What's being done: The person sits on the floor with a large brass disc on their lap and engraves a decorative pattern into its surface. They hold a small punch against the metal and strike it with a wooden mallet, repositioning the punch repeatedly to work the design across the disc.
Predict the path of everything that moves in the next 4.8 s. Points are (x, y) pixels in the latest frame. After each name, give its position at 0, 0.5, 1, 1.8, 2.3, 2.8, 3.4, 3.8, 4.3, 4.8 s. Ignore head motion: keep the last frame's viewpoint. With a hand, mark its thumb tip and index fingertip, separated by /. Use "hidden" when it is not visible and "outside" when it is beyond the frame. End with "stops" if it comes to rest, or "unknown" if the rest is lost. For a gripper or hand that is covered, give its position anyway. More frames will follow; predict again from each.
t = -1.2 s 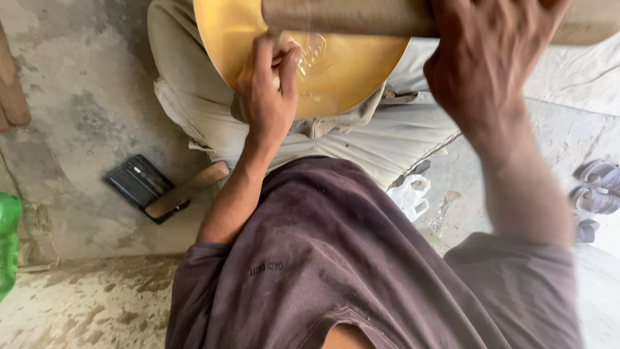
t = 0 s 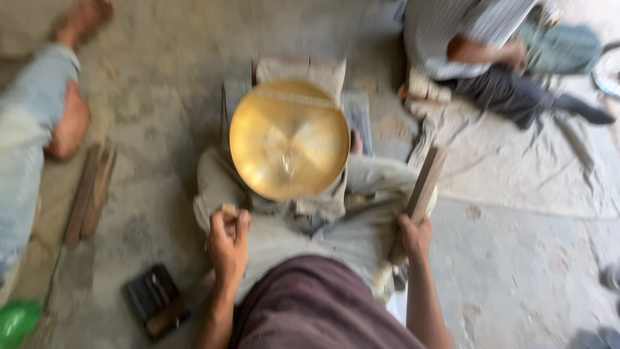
small metal punch: (230, 212) (257, 190) (287, 147) (281, 144) (279, 151) (276, 144) (277, 145) (281, 145) (286, 141) (286, 142)
wooden mallet stick: (418, 204) (410, 200) (412, 200) (410, 197) (411, 196) (406, 182) (379, 179) (386, 180) (353, 131) (333, 109)
left hand: (245, 207)/(237, 206) (270, 192)/(264, 189) (295, 153)/(292, 152) (295, 151)/(287, 144) (294, 154)/(287, 148) (288, 151)/(283, 146) (286, 150)/(280, 145) (294, 153)/(285, 143) (298, 146)/(290, 139) (296, 146)/(288, 147)
right hand: (397, 204)/(402, 200) (390, 201)/(395, 202) (393, 200)/(399, 203) (393, 195)/(398, 197) (391, 194)/(398, 196) (384, 187)/(392, 193) (360, 185)/(375, 185) (365, 186)/(378, 187) (360, 154)/(368, 136) (346, 120)/(338, 96)

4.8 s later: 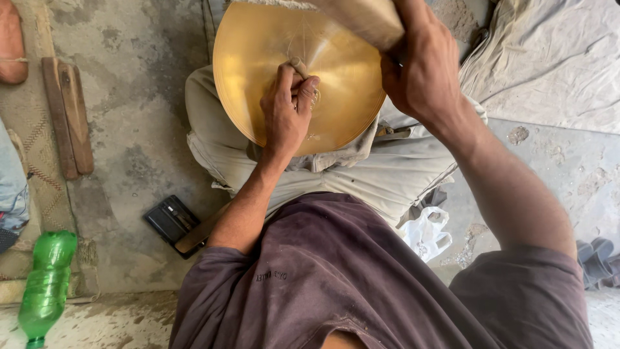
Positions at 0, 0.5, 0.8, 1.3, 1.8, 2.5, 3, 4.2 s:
small metal punch: (301, 70) (302, 71) (303, 71) (304, 73) (307, 78) (336, 109) (336, 118) (338, 115)
wooden mallet stick: (378, 24) (387, 29) (381, 33) (377, 40) (399, 58) (418, 137) (419, 153) (408, 148)
left hand: (316, 78)/(304, 75) (319, 80)/(306, 79) (318, 80)/(305, 79) (319, 82)/(305, 83) (322, 86)/(311, 83) (329, 126)/(341, 106) (326, 126)/(332, 115) (326, 127)/(335, 111)
right hand: (397, 45)/outside (399, 49)/(387, 4) (403, 46)/(395, 26) (414, 50)/(396, 31) (421, 49)/(410, 41) (388, 169)/(414, 156) (383, 179)/(408, 160) (408, 164)/(417, 153)

